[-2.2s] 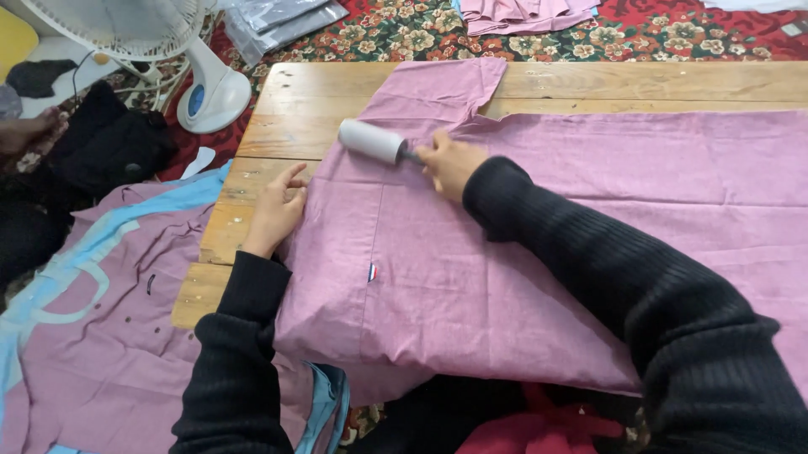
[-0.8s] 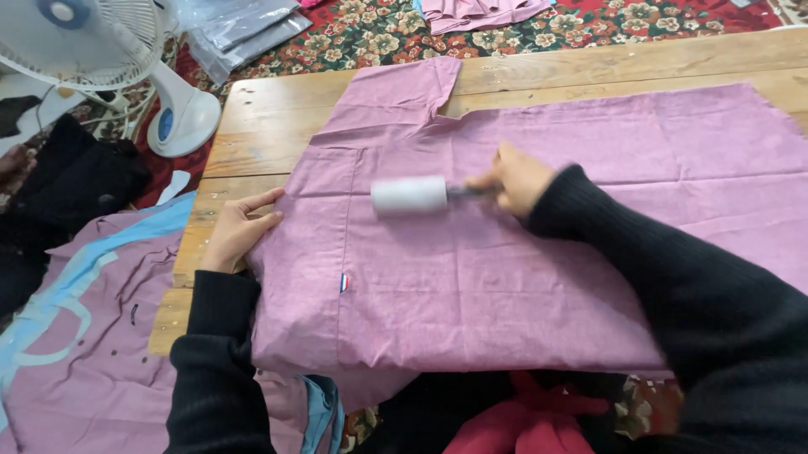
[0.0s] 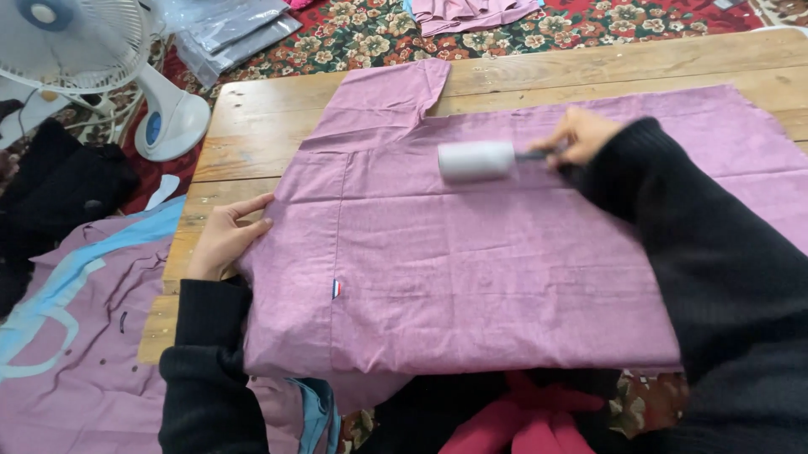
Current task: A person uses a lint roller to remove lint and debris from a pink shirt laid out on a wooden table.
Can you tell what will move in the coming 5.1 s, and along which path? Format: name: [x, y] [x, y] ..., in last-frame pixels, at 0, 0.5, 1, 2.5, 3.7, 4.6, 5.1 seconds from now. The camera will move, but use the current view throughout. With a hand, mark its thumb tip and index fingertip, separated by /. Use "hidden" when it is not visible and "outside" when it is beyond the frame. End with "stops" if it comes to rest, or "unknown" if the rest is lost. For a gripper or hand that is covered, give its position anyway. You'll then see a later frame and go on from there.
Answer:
white lint roller with gray handle: [494, 160] [547, 145] [626, 264] [708, 183] [774, 141] [699, 266] [737, 99]
right hand: [559, 166]/[534, 152] [609, 164]/[589, 145] [699, 265]/[663, 248] [788, 200]/[766, 181] outside [789, 271]/[752, 259] [804, 132]/outside

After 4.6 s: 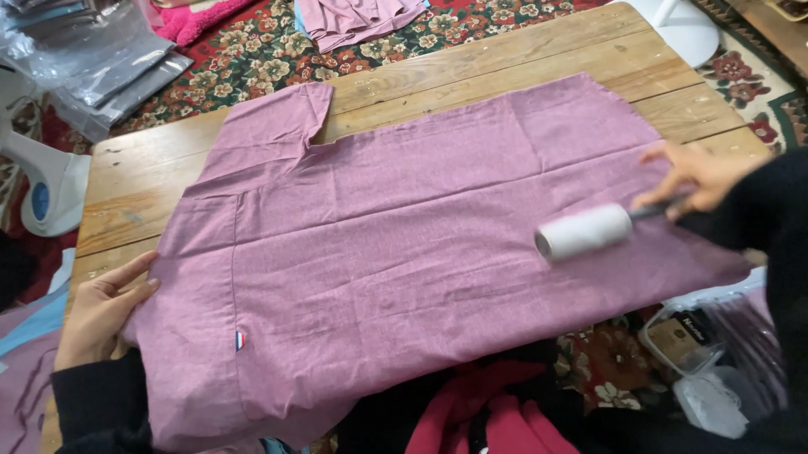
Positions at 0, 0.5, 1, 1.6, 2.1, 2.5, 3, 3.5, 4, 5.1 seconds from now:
white lint roller with gray handle: [605, 226] [599, 70] [757, 230] [628, 157] [594, 73] [663, 107] [677, 92] [691, 109] [688, 109] [665, 154]
pink short-sleeved shirt: [404, 252] [404, 252] [404, 252] [401, 242] [416, 210] [413, 214] [414, 218] stops
left hand: [153, 288]/[150, 257] [156, 293]/[154, 263] [137, 406]/[93, 386] [184, 332]/[169, 297] [184, 233]/[158, 220] [194, 337]/[155, 290] [193, 356]/[186, 312] [191, 370]/[190, 325] [174, 386]/[168, 333] [214, 375]/[194, 321]
right hand: [673, 214]/[643, 210] [656, 91]/[659, 79] [752, 273]/[740, 264] [649, 204]/[666, 211] [615, 124]/[644, 129] [677, 179]/[711, 177] [683, 155]/[695, 163] [714, 177]/[725, 173] [699, 167]/[709, 172] [685, 217]/[694, 198]

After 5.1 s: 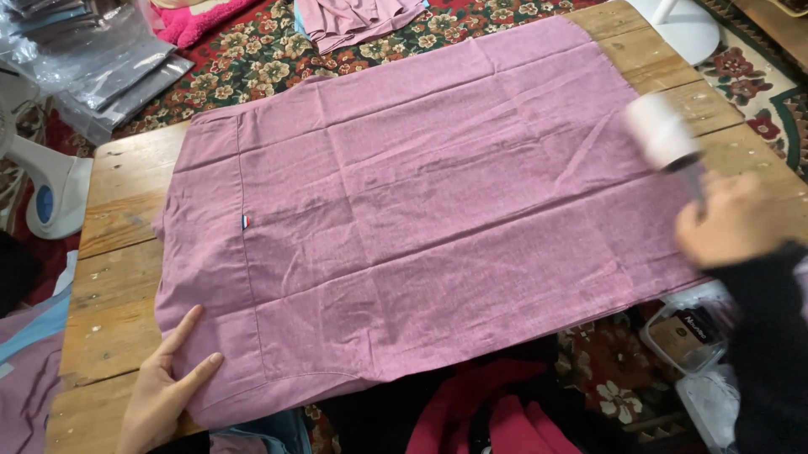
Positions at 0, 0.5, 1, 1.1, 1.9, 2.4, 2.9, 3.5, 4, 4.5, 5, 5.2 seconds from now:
white lint roller with gray handle: [670, 145] [618, 222] [471, 341] [545, 278] [664, 198] [421, 267] [685, 149] [505, 154] [542, 153] [557, 195] [421, 269] [318, 309]
left hand: [222, 364]/[203, 311] [219, 362]/[189, 312] [219, 356]/[189, 308] [219, 356]/[189, 310] [224, 356]/[190, 312] [219, 351]/[190, 312] [215, 353]/[188, 313] [218, 353]/[188, 311] [219, 353]/[195, 311] [218, 352]/[190, 312] [204, 362]/[150, 329] [204, 384]/[143, 359]
right hand: [692, 207]/[700, 189] [643, 295]/[652, 269] [551, 380]/[520, 346] [616, 336]/[598, 306] [671, 264]/[678, 250] [483, 303]/[456, 270] [693, 205]/[701, 170] [537, 200]/[530, 164] [564, 207]/[563, 174] [580, 255]/[584, 217] [491, 307]/[452, 270] [383, 271]/[339, 260]

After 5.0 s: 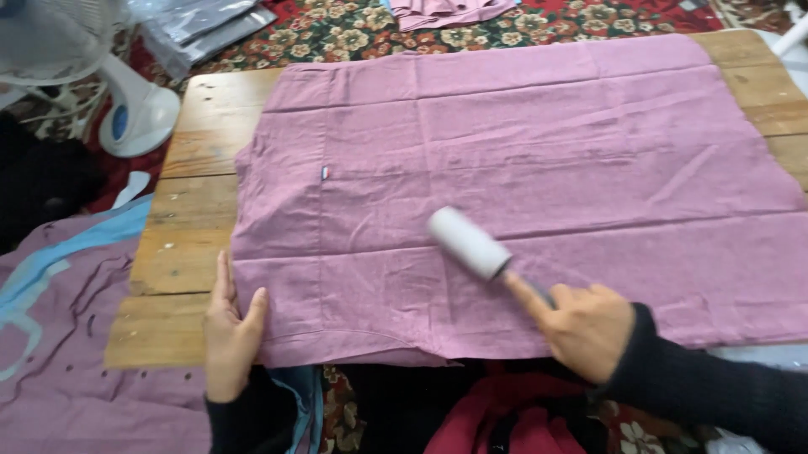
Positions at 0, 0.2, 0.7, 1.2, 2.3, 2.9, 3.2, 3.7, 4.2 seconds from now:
white lint roller with gray handle: [484, 256] [379, 272] [315, 248] [292, 282] [389, 174] [490, 186] [487, 317] [496, 212] [661, 191]
left hand: [264, 299]/[222, 257] [262, 318]/[213, 283] [238, 321]/[200, 282] [225, 330]/[183, 292] [230, 326]/[220, 283] [259, 304]/[253, 272] stops
right hand: [548, 307]/[517, 263] [448, 249]/[409, 230] [394, 252]/[352, 229] [366, 284]/[334, 257] [453, 199]/[418, 172] [547, 216]/[524, 192] [566, 314]/[526, 294] [569, 223]/[538, 212] [703, 248]/[705, 223]

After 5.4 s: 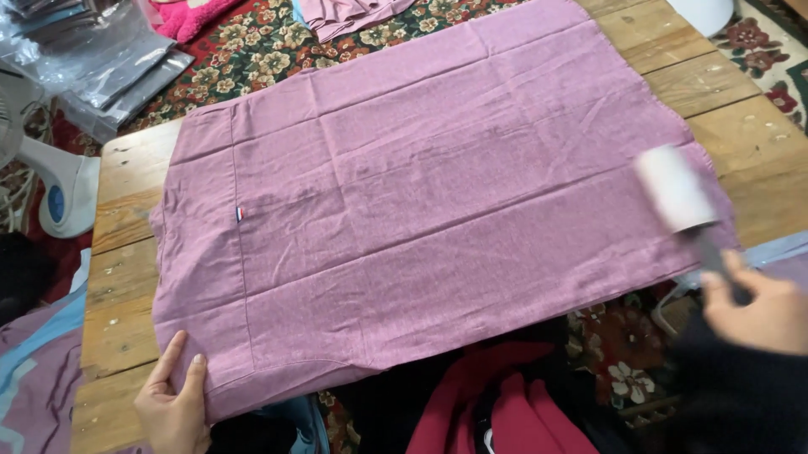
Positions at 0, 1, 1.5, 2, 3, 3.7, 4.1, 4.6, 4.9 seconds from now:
white lint roller with gray handle: [683, 207] [743, 174] [769, 168] [738, 128] [673, 46] [630, 75] [620, 88] stops
pink short-sleeved shirt: [414, 199] [414, 199] [420, 206] [419, 179] [415, 169] [415, 164] [406, 165] stops
left hand: [202, 363]/[182, 337] [209, 402]/[173, 370] unknown
right hand: [709, 284]/[719, 271] [715, 235]/[756, 253] [742, 251]/[769, 249] unknown

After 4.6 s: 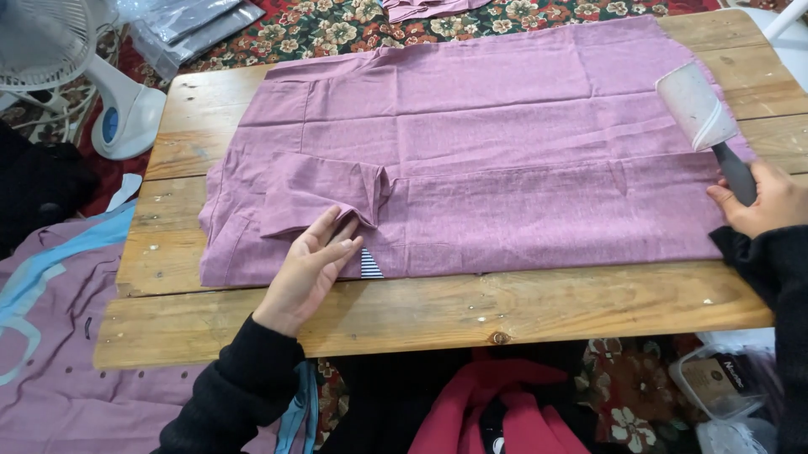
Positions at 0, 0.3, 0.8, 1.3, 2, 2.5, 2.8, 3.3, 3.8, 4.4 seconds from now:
white lint roller with gray handle: [707, 125] [706, 125] [708, 122] [706, 117] [367, 182] [305, 228] [306, 191] [309, 188] [446, 256] [486, 282]
left hand: [342, 250]/[335, 206] [330, 236]/[264, 188] [376, 171]/[375, 168] [304, 187]/[292, 159] [382, 318]/[360, 270] [265, 281]/[248, 269] [208, 277]/[167, 267] [189, 283]/[132, 252] [217, 288]/[215, 265] [206, 306]/[214, 265]
right hand: [716, 191]/[733, 184] [716, 191]/[733, 185] [719, 191]/[736, 184] [716, 180]/[734, 168] [407, 214]/[394, 187] [361, 243]/[343, 217] [347, 230]/[342, 205] [351, 229]/[346, 202] [501, 295]/[489, 256] [539, 355]/[530, 303]

